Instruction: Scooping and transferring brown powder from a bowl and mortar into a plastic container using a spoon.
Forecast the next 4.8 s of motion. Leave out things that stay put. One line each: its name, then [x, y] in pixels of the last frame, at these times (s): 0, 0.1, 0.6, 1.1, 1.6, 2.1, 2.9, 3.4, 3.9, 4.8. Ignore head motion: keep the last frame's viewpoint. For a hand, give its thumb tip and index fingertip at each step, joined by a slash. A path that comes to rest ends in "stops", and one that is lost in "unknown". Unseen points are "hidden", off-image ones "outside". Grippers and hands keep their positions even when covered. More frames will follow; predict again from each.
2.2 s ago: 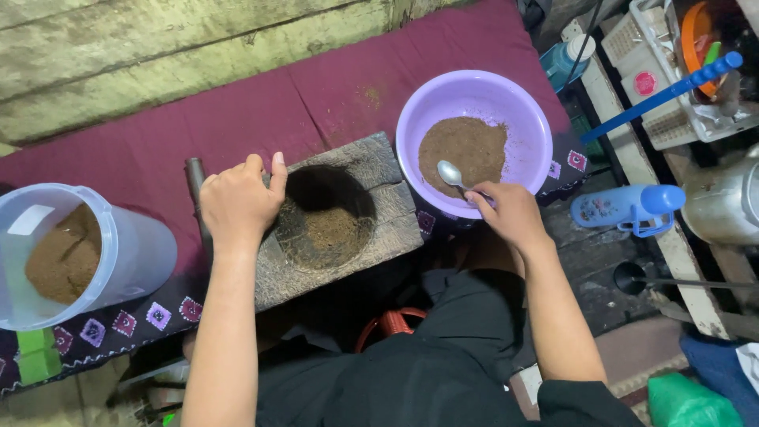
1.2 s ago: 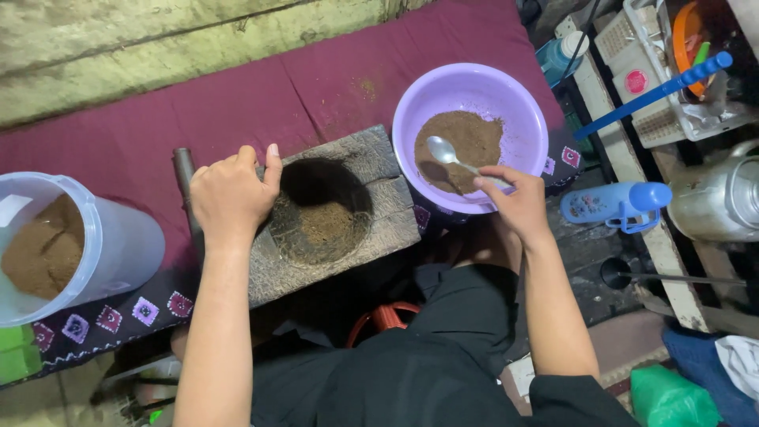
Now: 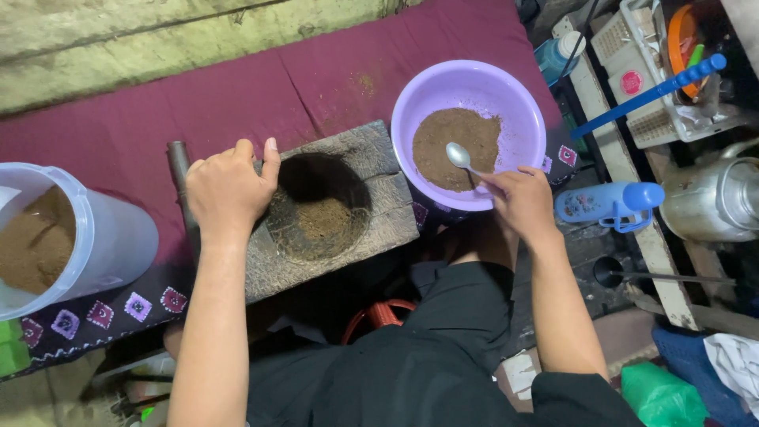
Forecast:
metal spoon: [474, 170] [477, 163] [349, 200] [310, 210] [310, 229] [321, 232] [325, 208] [307, 206] [336, 181] [347, 205]
right hand: [489, 188]/[483, 181] [493, 175]/[492, 171] [383, 206]/[381, 211] [321, 211]/[312, 209] [329, 244]/[315, 237] [347, 235]/[330, 235] [351, 223]/[337, 216] [336, 220]/[322, 211] [371, 200]/[361, 189] [379, 212]/[374, 205]

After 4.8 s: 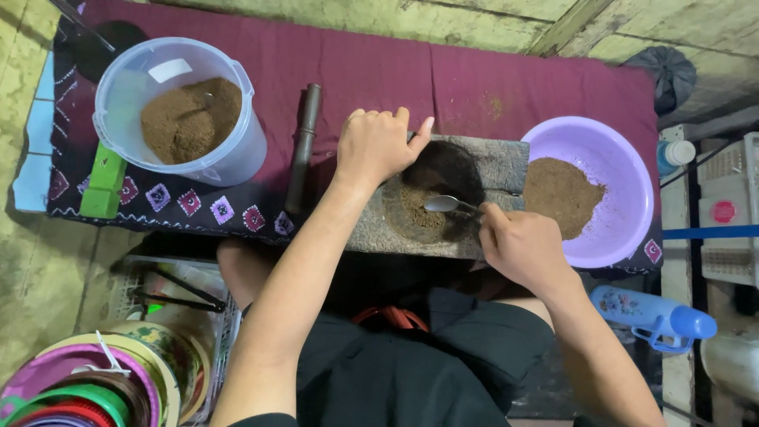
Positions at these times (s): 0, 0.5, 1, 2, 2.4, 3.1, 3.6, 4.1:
metal spoon: [464, 205] [456, 210] [445, 215] [432, 224] [455, 227] [625, 209] [706, 209] [472, 173]
right hand: [491, 223]/[488, 216] [481, 226]/[480, 227] [463, 231]/[466, 234] [457, 225]/[456, 232] [484, 211]/[474, 225] [663, 225]/[644, 219] [707, 250]/[703, 238] [494, 197]/[492, 189]

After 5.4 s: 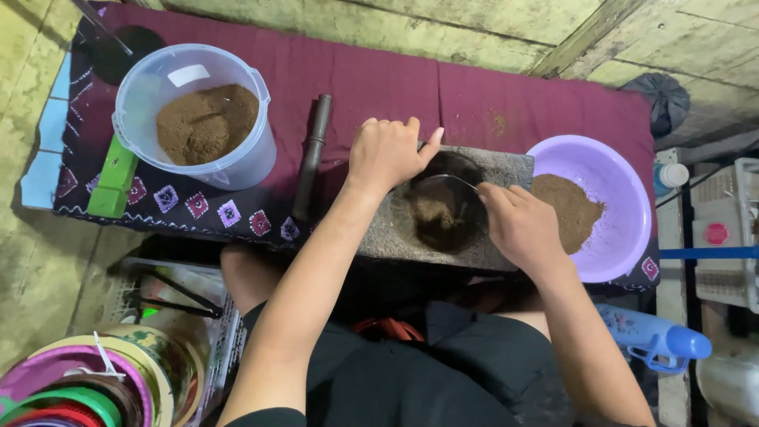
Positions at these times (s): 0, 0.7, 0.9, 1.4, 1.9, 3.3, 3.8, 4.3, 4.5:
metal spoon: [457, 179] [467, 215] [470, 208] [470, 217] [457, 192] [441, 183] [443, 188] [439, 202] [441, 202]
left hand: [441, 138]/[408, 136] [439, 149]/[407, 140] [441, 155]/[408, 147] [444, 158]/[407, 149] [441, 125]/[403, 142] unknown
right hand: [488, 200]/[479, 197] [506, 228]/[485, 220] [476, 210]/[479, 208] [463, 211]/[463, 210] [463, 191]/[459, 190] [447, 194]/[442, 206] [453, 195]/[441, 199] [444, 191]/[440, 193] [449, 196]/[438, 196]

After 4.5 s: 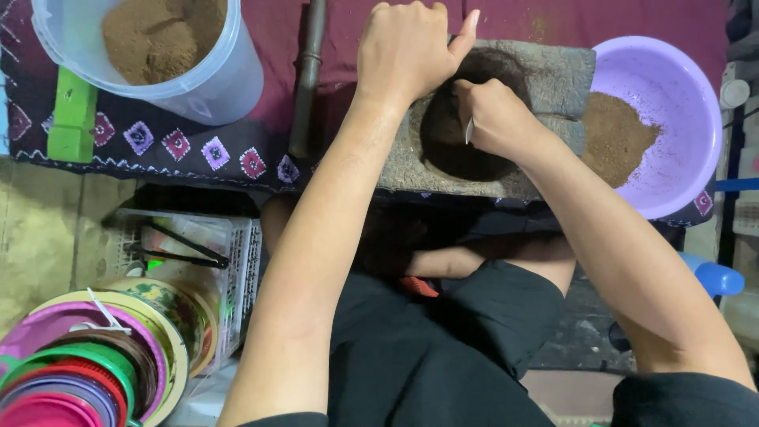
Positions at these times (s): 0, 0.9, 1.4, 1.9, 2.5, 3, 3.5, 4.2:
metal spoon: [470, 126] [462, 156] [462, 136] [457, 164] [463, 117] [490, 113] [459, 127] [478, 114]
left hand: [477, 15]/[426, 22] [473, 12]/[421, 43] [474, 15]/[423, 44] [476, 23]/[426, 37] [477, 27]/[427, 32] [475, 30]/[426, 34] stops
right hand: [479, 117]/[466, 119] [457, 122]/[467, 122] [470, 113]/[466, 111] [449, 137]/[438, 129] [459, 113]/[456, 104] [479, 106]/[473, 97] [464, 156]/[451, 137] [484, 139]/[472, 121]

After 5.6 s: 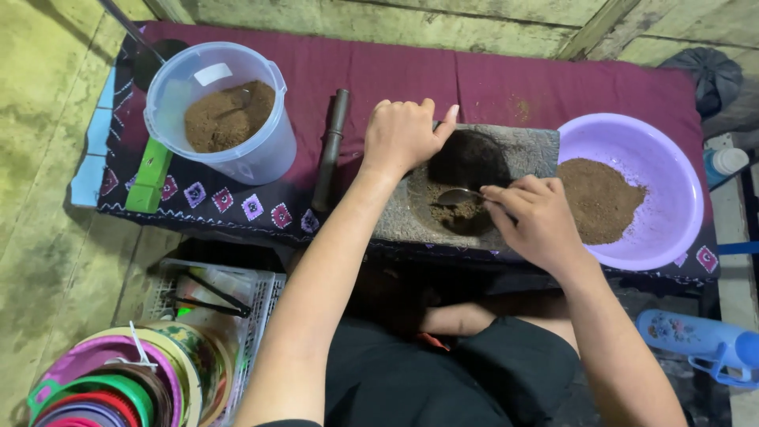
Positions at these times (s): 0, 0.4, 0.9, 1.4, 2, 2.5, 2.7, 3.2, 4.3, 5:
metal spoon: [474, 193] [485, 179] [486, 180] [487, 181] [488, 181] [489, 184] [489, 182] [488, 183] [481, 190] [468, 193]
left hand: [457, 116]/[424, 120] [439, 130]/[422, 112] [478, 228]/[440, 198] [468, 209]/[434, 173] [467, 210]/[434, 184] [468, 198]/[445, 176] [439, 144]/[431, 130] [443, 103]/[443, 86] [463, 124]/[414, 128] [461, 126]/[412, 128]
right hand: [489, 204]/[484, 196] [502, 184]/[500, 169] [500, 182]/[500, 168] [502, 182]/[502, 168] [502, 181]/[503, 168] [502, 184]/[503, 172] [504, 183]/[505, 170] [501, 182]/[502, 170] [494, 195]/[492, 191] [504, 211]/[487, 194]

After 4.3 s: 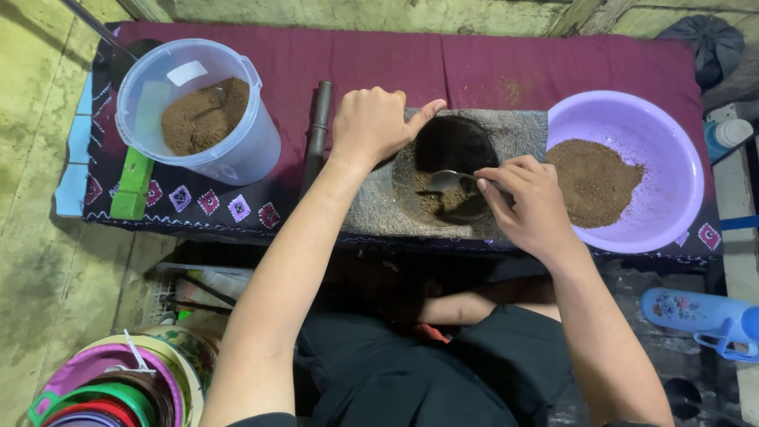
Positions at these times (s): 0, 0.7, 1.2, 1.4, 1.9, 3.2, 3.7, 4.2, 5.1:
metal spoon: [466, 177] [455, 181] [473, 191] [471, 198] [449, 209] [671, 171] [625, 197] [604, 207] [595, 221]
right hand: [480, 182]/[478, 177] [492, 198]/[474, 181] [504, 206]/[504, 204] [495, 203]/[507, 216] [469, 210]/[476, 213] [686, 199]/[682, 205] [641, 203]/[641, 198] [617, 219]/[617, 220] [622, 239]/[605, 231]

